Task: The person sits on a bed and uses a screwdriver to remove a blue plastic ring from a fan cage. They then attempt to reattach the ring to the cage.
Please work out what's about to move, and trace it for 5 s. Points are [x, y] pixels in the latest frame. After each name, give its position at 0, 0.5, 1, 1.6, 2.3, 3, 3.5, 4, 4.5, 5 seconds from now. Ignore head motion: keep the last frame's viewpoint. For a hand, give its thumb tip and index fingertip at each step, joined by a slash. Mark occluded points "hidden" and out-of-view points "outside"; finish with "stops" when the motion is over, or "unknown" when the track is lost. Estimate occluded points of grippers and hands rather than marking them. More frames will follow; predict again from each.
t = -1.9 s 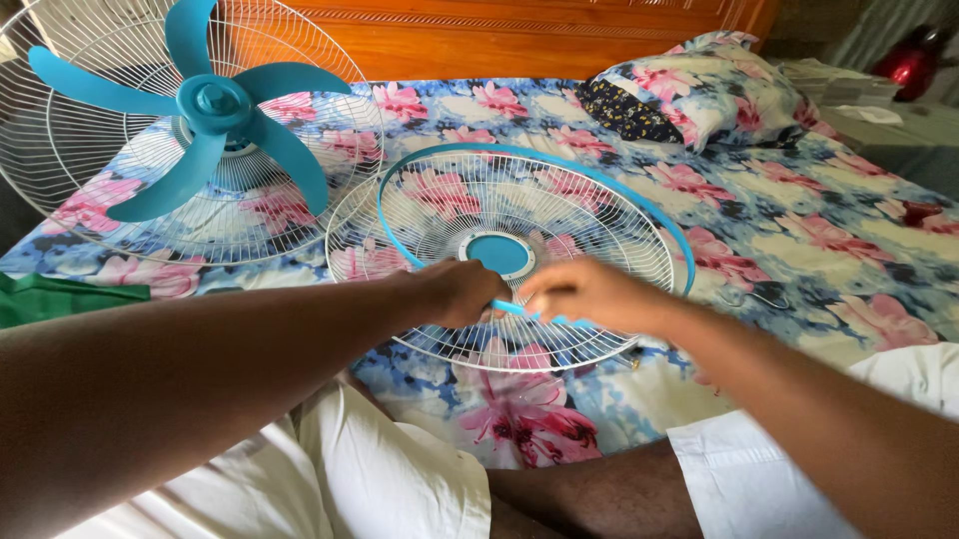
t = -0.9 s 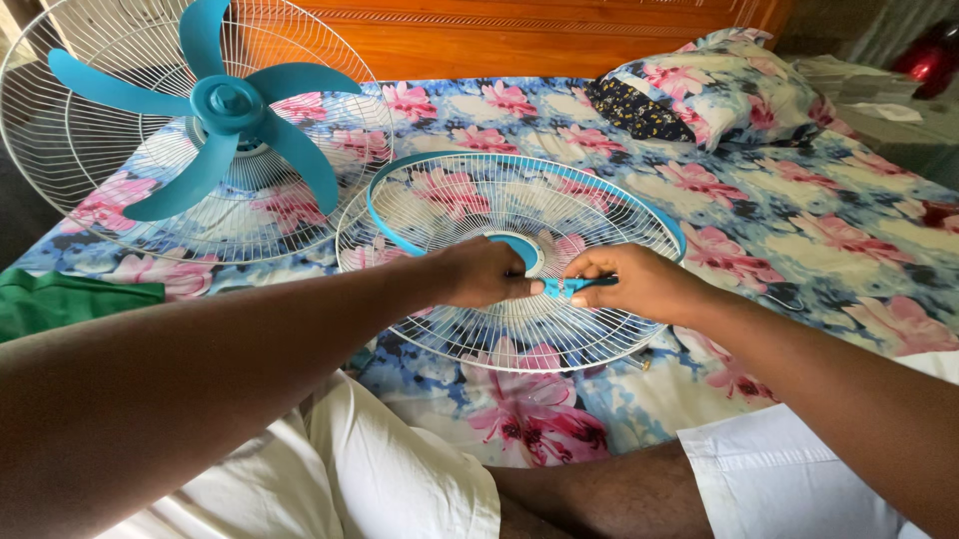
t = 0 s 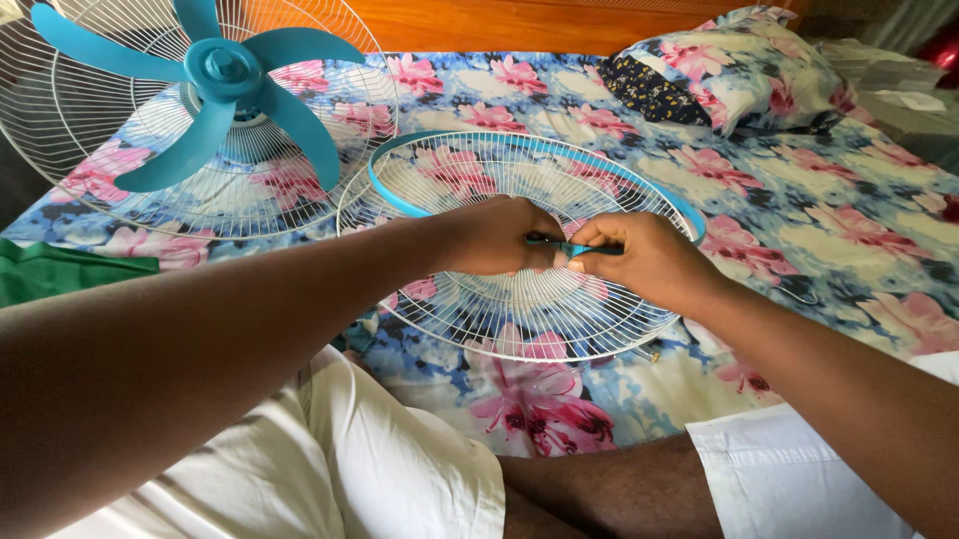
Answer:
blue plastic ring: [535, 195] [532, 188] [521, 191] [521, 192] [527, 185] [526, 187] [549, 113] [439, 82] [512, 100] [534, 177]
white wire fan grille with blue center cap: [511, 244] [511, 244] [511, 244] [511, 244] [511, 244] [511, 244] [510, 242] [519, 237] [695, 202] [743, 200]
clear-handled screwdriver: [640, 350] [640, 350] [649, 361] [715, 237] [637, 249] [634, 250] [711, 269] [710, 286] [836, 257] [743, 213]
left hand: [560, 264]/[553, 255] [552, 239]/[547, 232] [535, 266]/[551, 253] [531, 240]/[522, 238] [526, 227]/[521, 226] [522, 229]/[518, 229] [505, 115]/[499, 105] outside/[352, 12] outside/[427, 9] [503, 228]/[500, 229]
right hand: [575, 268]/[573, 253] [664, 344]/[678, 350] [633, 350]/[646, 350] [744, 239]/[724, 237] [647, 233]/[657, 260] [646, 230]/[626, 266] [682, 276]/[684, 286] [682, 280]/[688, 284] [797, 248]/[790, 255] [724, 185]/[718, 204]

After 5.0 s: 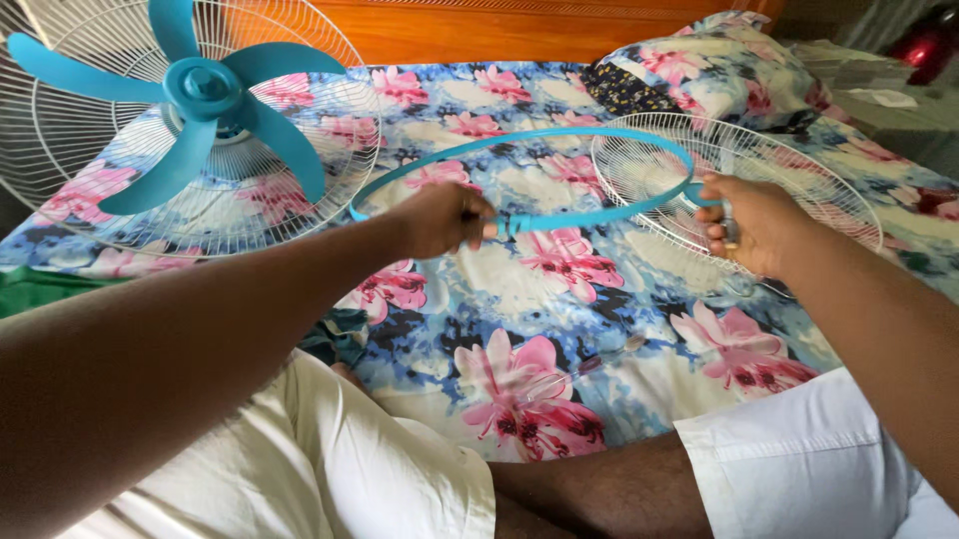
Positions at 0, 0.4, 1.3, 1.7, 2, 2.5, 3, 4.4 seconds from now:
clear-handled screwdriver: [728, 210] [618, 271] [617, 248] [590, 248] [594, 239] [580, 249] [582, 250] [579, 263]
left hand: [495, 231]/[492, 232] [503, 239]/[505, 236] [520, 233]/[518, 233] [502, 247]/[509, 247] [501, 248]/[507, 248] [498, 253]/[500, 252] [500, 254]/[499, 254] [495, 251]/[489, 250]
right hand: [711, 184]/[706, 202] [617, 273]/[611, 283] [629, 247]/[616, 267] [611, 255]/[596, 253] [604, 233]/[592, 254] [598, 261]/[592, 254] [596, 256]/[593, 246] [586, 278]/[593, 263]

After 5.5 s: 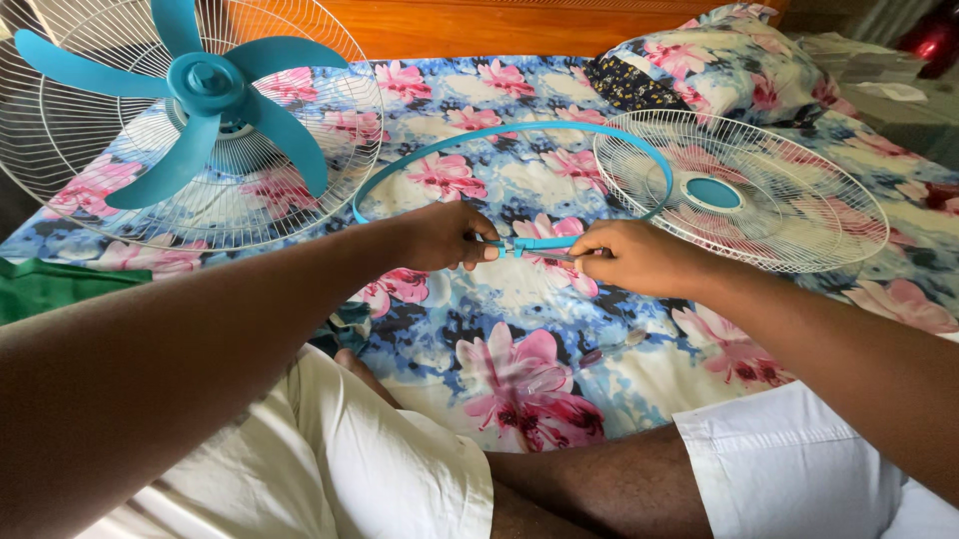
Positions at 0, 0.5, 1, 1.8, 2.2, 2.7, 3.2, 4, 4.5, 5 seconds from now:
blue plastic ring: [512, 187] [520, 191] [511, 194] [521, 192] [521, 218] stops
clear-handled screwdriver: [569, 258] [572, 261] [559, 269] [587, 268] [595, 319] [626, 313] [596, 240] [585, 257] [580, 257] [606, 263]
left hand: [497, 255]/[491, 256] [504, 259]/[499, 262] [498, 269]/[492, 271] [512, 261]/[503, 264] [513, 264]/[503, 265] [516, 267]/[511, 267] [528, 254]/[526, 256] [528, 263]/[531, 260] [537, 261]/[538, 243] [537, 256]/[539, 247]
right hand: [579, 270]/[572, 258] [585, 269]/[589, 271] [561, 275]/[568, 272] [587, 282]/[597, 263] [601, 323]/[582, 317] [598, 311]/[576, 298] [601, 250]/[584, 240] [594, 266]/[571, 256] [581, 270]/[558, 260] [599, 267]/[587, 269]

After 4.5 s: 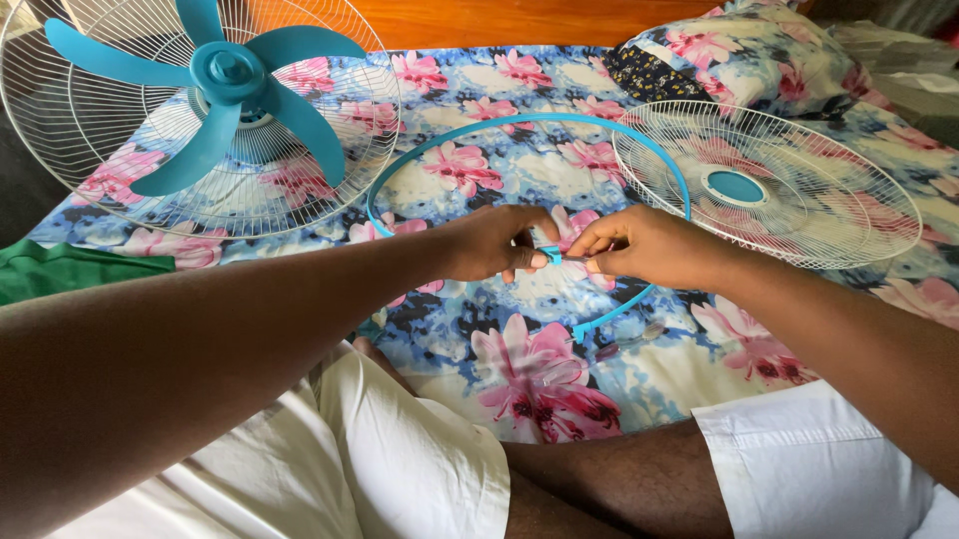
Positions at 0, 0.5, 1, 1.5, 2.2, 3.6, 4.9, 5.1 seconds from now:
blue plastic ring: [527, 223] [530, 224] [526, 235] [530, 232] [524, 230] [516, 233] [510, 232] [507, 234]
clear-handled screwdriver: [592, 258] [619, 264] [584, 315] [589, 312] [547, 269] [541, 274] [600, 321] [623, 328]
left hand: [548, 261]/[550, 243] [548, 256]/[551, 247] [521, 298]/[510, 293] [513, 273]/[519, 277] [537, 268]/[536, 262] [551, 252]/[545, 257] [512, 229]/[509, 247] [524, 207]/[498, 234]
right hand: [592, 270]/[569, 260] [611, 268]/[598, 270] [592, 351]/[580, 331] [595, 346]/[591, 327] [558, 273]/[560, 255] [560, 273]/[567, 253] [596, 328]/[595, 323] [601, 310]/[601, 304]

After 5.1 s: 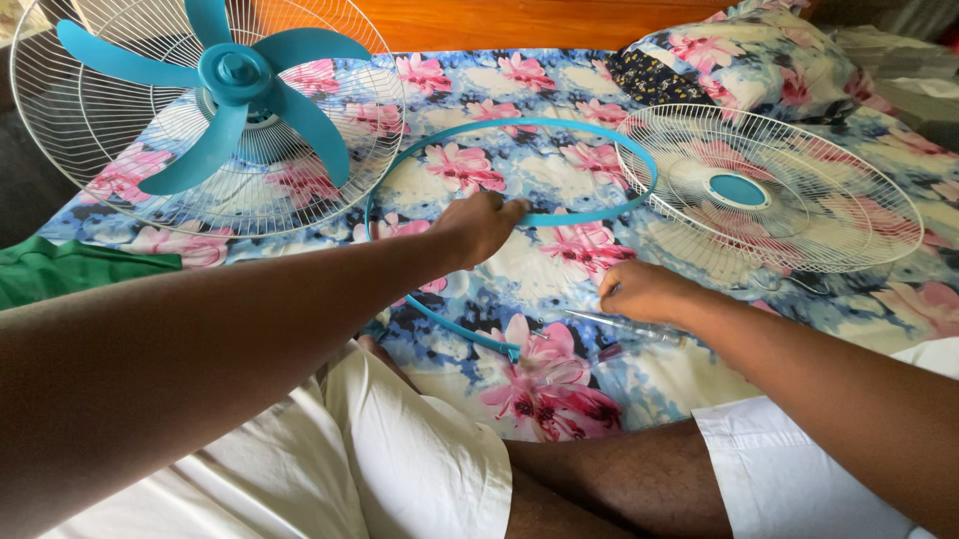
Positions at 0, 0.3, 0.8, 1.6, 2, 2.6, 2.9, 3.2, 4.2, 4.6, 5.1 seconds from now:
blue plastic ring: [511, 232] [512, 234] [480, 235] [517, 103] [537, 116] [514, 170] [522, 190] [519, 158] [518, 170] [515, 193] [524, 203]
clear-handled screwdriver: [626, 325] [667, 375] stops
teal patterned cloth: [375, 325] [375, 325] [354, 309] [511, 272] [495, 290] [465, 298] [523, 232] [532, 253] [772, 260] stops
translucent purple toothbrush: [620, 347] [620, 347] [620, 347] [620, 347] [620, 347] [620, 347] [620, 347] [620, 347] [620, 347] [615, 346] [699, 267]
left hand: [528, 205]/[501, 232] [531, 244]/[495, 254] [386, 272]/[339, 277] [553, 111]/[556, 145] [532, 120]/[512, 150] [504, 149]/[475, 165] [530, 179]/[538, 198] [533, 172]/[543, 188] [516, 149]/[521, 184] [541, 195]/[533, 209] [548, 281]/[556, 290]
right hand: [604, 309]/[604, 302] [572, 312]/[569, 305] [579, 291]/[577, 284] [480, 269]/[453, 279] [486, 309]/[488, 300] [477, 347]/[456, 314] [541, 225]/[547, 191] [529, 256]/[527, 211] [668, 261]/[671, 272] [617, 333]/[631, 353] [673, 223]/[665, 230]

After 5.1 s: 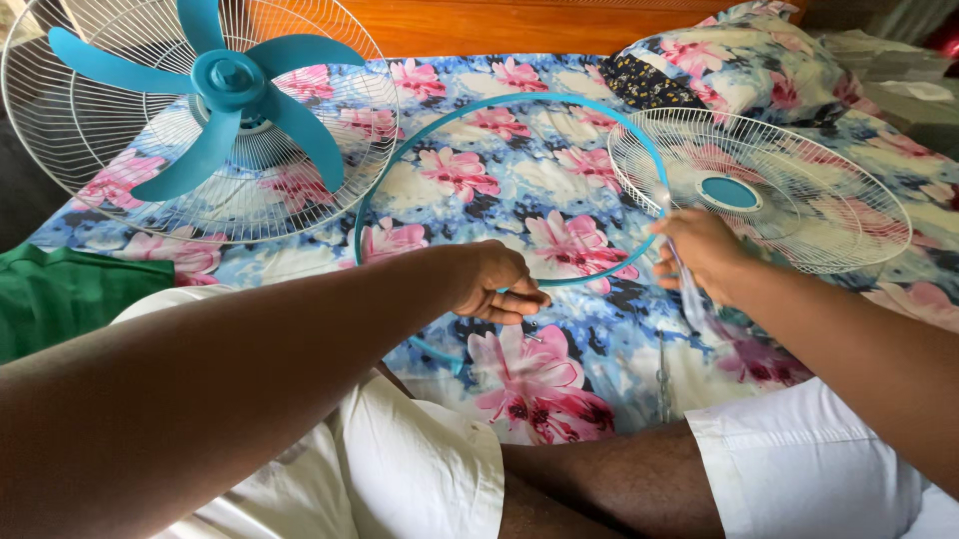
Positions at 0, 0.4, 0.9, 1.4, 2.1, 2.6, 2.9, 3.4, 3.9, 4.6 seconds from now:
blue plastic ring: [511, 210] [517, 189] [522, 155] [490, 197] [487, 200] [481, 137] [480, 132] [503, 126] [517, 144] [547, 196]
translucent purple toothbrush: [683, 273] [604, 323] [613, 273] [642, 274] [627, 293] [612, 277] [618, 275] [636, 232] [660, 242] [683, 282]
left hand: [536, 287]/[544, 296] [537, 268]/[546, 273] [545, 249]/[545, 235] [546, 218]/[566, 222] [561, 280]/[570, 273] [550, 272]/[558, 260] [547, 262]/[556, 247] [547, 263]/[567, 241] [540, 273]/[564, 254] [538, 291]/[566, 287]
right hand: [658, 228]/[651, 235] [567, 295]/[561, 304] [585, 261]/[581, 271] [599, 248]/[598, 263] [586, 258]/[580, 272] [588, 255]/[582, 254] [588, 261]/[576, 250] [617, 232]/[613, 222] [638, 230]/[634, 222] [655, 238]/[653, 250]

